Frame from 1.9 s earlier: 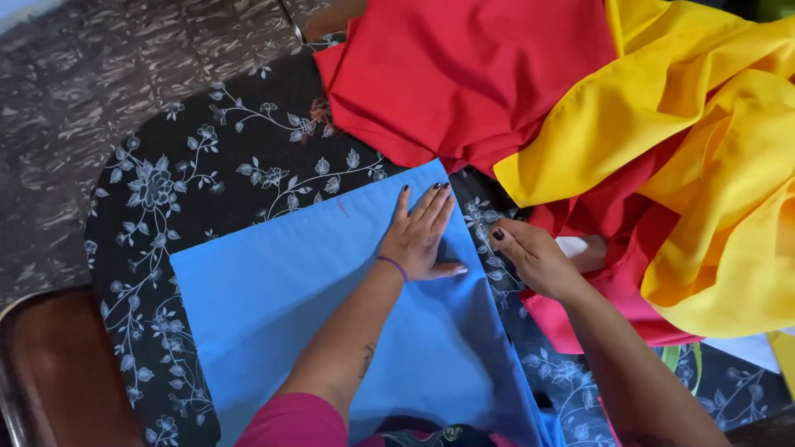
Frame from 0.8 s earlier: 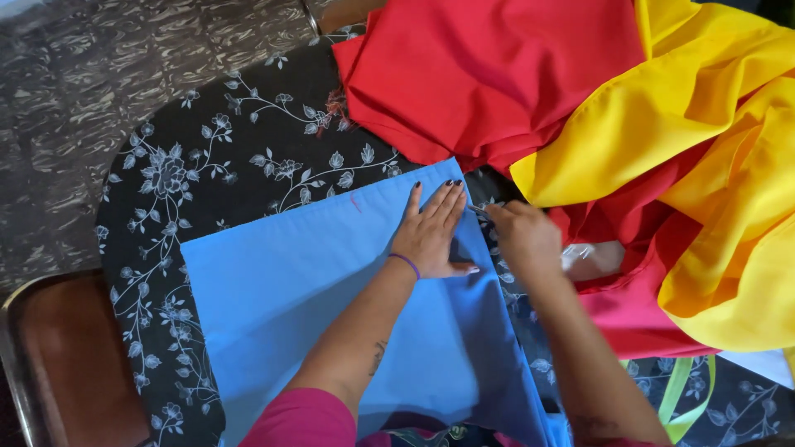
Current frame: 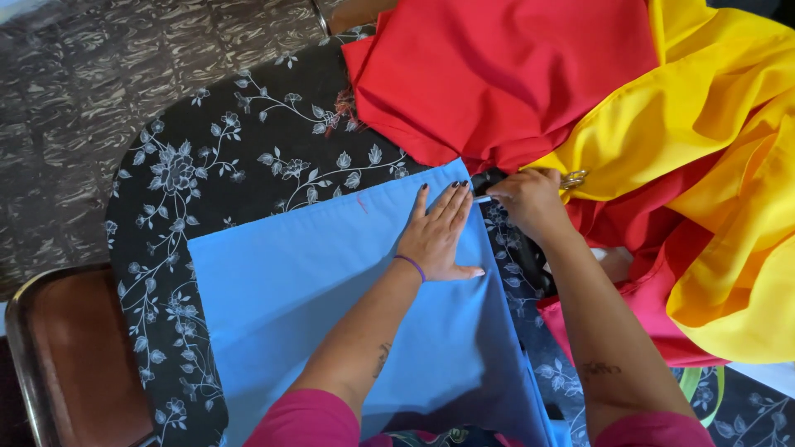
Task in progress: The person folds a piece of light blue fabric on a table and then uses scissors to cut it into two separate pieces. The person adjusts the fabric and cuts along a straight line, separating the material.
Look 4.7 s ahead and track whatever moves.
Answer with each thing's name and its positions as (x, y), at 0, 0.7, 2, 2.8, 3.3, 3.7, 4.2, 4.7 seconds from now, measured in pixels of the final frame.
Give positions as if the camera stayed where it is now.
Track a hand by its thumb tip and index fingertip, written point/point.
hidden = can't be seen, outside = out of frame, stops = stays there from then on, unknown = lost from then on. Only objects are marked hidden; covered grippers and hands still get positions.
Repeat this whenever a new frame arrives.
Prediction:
light blue fabric: (366, 310) (366, 310) (366, 310) (366, 310) (366, 310) (381, 324) (367, 329) (368, 332)
metal scissors: (528, 189) (560, 197) (532, 246) (537, 343) hidden hidden hidden hidden
left hand: (480, 271)/(471, 195) (479, 274)/(473, 199) (477, 275)/(484, 205) (480, 279)/(482, 208) (464, 194)/(434, 150) (449, 183)/(444, 171) (387, 210)/(387, 203) (362, 242)/(364, 222)
right hand: (492, 195)/(489, 193) (514, 205)/(508, 202) (493, 278)/(495, 259) (528, 363)/(529, 356) (521, 338)/(511, 333) (493, 320)/(502, 297) (491, 334)/(485, 323) (492, 343)/(484, 329)

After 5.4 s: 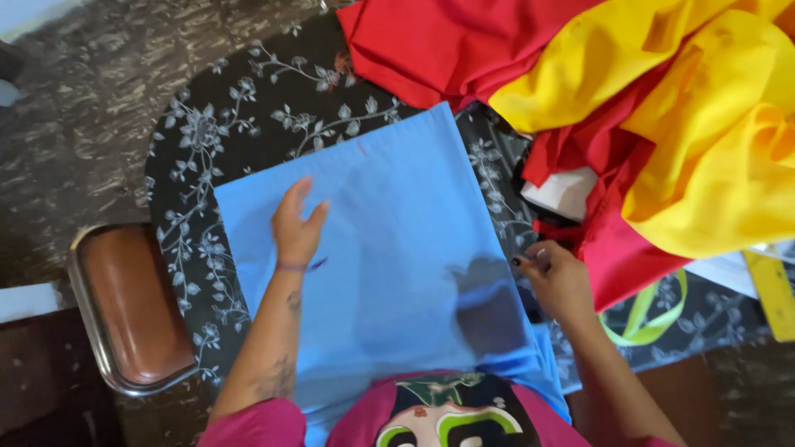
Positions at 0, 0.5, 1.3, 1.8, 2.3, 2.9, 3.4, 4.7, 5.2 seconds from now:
metal scissors: (534, 258) (599, 267) (567, 321) (564, 320) (559, 343) (569, 340) (587, 366) (572, 352) (585, 370)
left hand: (326, 204)/(307, 179) (478, 334)/(484, 303) (517, 352)/(510, 283) (521, 355)/(510, 280) (517, 354)/(509, 279) (521, 362)/(509, 280) (521, 365)/(509, 282) stops
right hand: (523, 263)/(527, 254) (628, 251)/(611, 254) (538, 320)/(519, 312) (537, 329)/(521, 320) (545, 360)/(534, 349) (540, 350)/(530, 340) (551, 390)/(544, 370) (549, 375)/(545, 360) (559, 354)/(549, 343)

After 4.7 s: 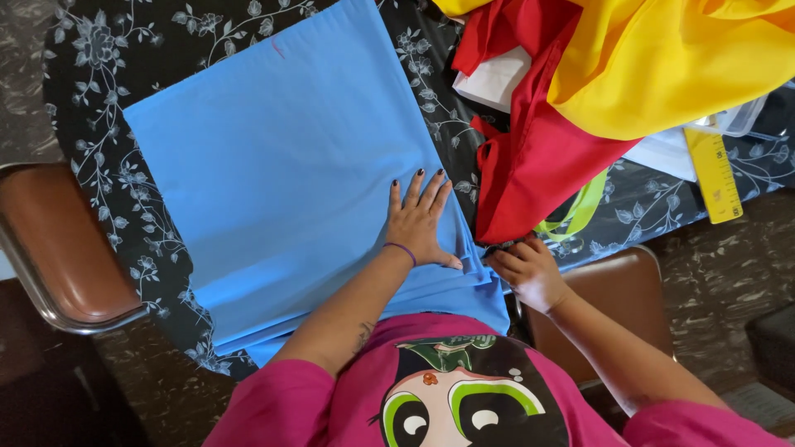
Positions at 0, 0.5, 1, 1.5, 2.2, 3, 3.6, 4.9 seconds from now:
light blue fabric: (311, 180) (311, 180) (311, 180) (311, 180) (311, 180) (324, 190) (315, 204) (336, 233)
metal scissors: (512, 247) (528, 266) hidden hidden hidden hidden hidden hidden
left hand: (461, 265)/(449, 182) (461, 267)/(449, 183) (459, 283)/(464, 235) (456, 284)/(466, 250) (385, 244)/(363, 214) (208, 273)/(207, 270) (224, 275)/(225, 275) (258, 278)/(256, 278)
right hand: (489, 271)/(487, 258) (503, 254)/(494, 244) (488, 231)/(480, 228) (475, 215)/(470, 213) (472, 165)/(465, 152) (308, 257)/(301, 244) (228, 281)/(243, 274) (255, 271)/(263, 284)

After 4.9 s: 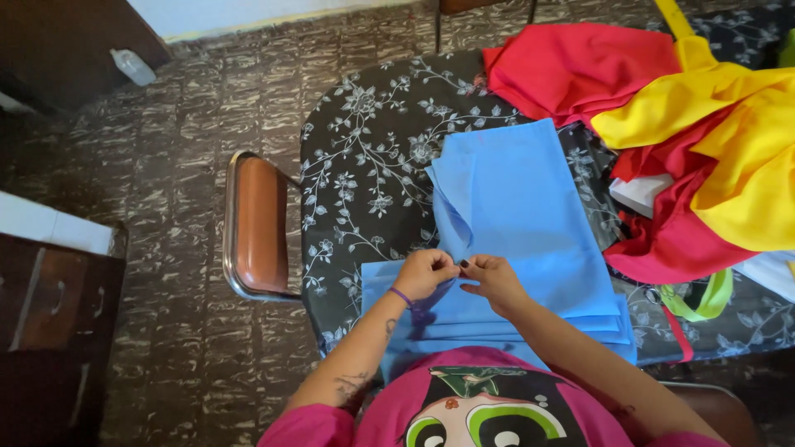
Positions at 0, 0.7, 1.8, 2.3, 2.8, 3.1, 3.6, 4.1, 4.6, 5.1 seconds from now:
light blue fabric: (515, 261) (515, 263) (481, 168) (484, 166) (487, 165) (472, 187) (461, 199) (490, 222) (481, 230) (471, 223)
left hand: (457, 271)/(452, 272) (452, 251)/(450, 250) (113, 30)/(147, 21) unknown
right hand: (460, 263)/(463, 276) (501, 251)/(503, 253) unknown

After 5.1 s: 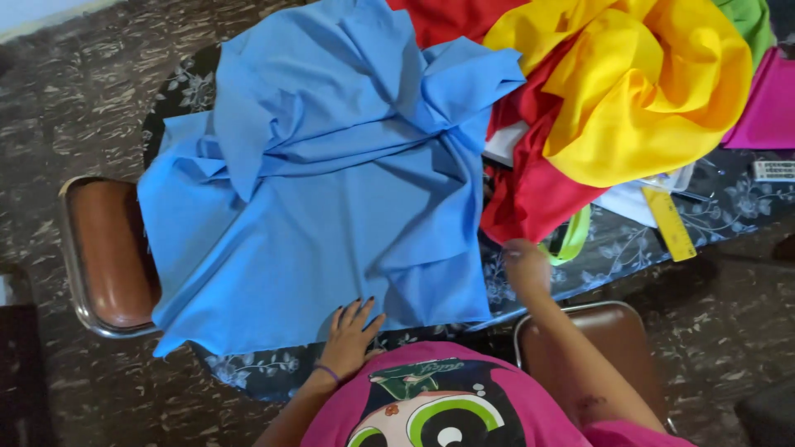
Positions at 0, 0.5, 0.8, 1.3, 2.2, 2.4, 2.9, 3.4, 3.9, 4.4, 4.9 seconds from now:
light blue fabric: (335, 192) (346, 198) (349, 198) (348, 196) (353, 139) (349, 155) (335, 142) (342, 167) (355, 201) (370, 220) (370, 232)
metal scissors: hidden hidden hidden (639, 229) outside (447, 99) (448, 48) (524, 246) (581, 253) (505, 385) (434, 426)
left hand: (382, 349)/(385, 315) (399, 317)/(386, 306) (433, 289)/(434, 269) (373, 237)/(369, 222) (172, 10)/outside (312, 159)/(297, 119) (296, 88)/(263, 54) (313, 268)/(279, 242) (323, 308)/(287, 287) (382, 371)/(380, 366) (389, 360)/(387, 368)
right hand: (505, 257)/(505, 248) (526, 246)/(534, 240) (558, 264)/(552, 252) (570, 262)/(563, 232) outside (444, 119)/(445, 103) (437, 86)/(442, 73) (523, 267)/(530, 271) (563, 281)/(578, 297) (495, 419)/(493, 406) outside

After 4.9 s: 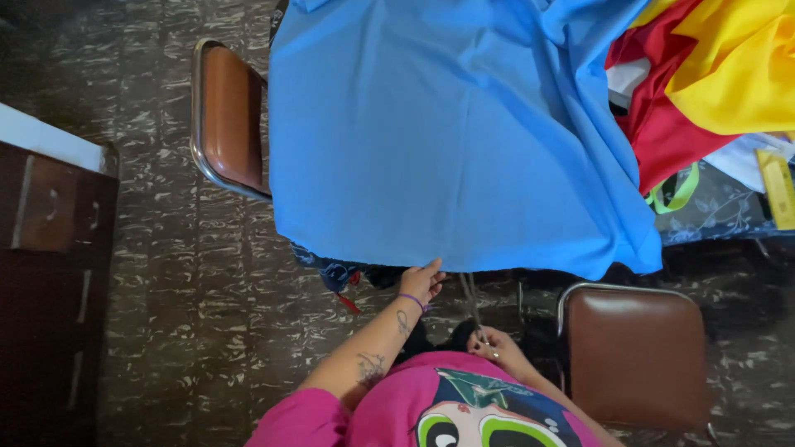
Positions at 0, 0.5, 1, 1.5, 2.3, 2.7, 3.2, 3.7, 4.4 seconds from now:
light blue fabric: (453, 130) (452, 141) (453, 145) (451, 148) (455, 141) (451, 135) (452, 138) (449, 136) (445, 130)
metal scissors: (476, 317) (451, 311) (453, 288) (452, 285) (450, 284) (453, 275) (453, 267) (454, 264) (457, 245)
right hand: (469, 345)/(471, 348) (437, 334)/(441, 337) (436, 307)/(439, 310) (436, 304)/(441, 308) (432, 302)/(439, 314) (440, 285)/(442, 297) (438, 280)/(441, 294) (436, 278)/(442, 293) (444, 253)/(442, 266)

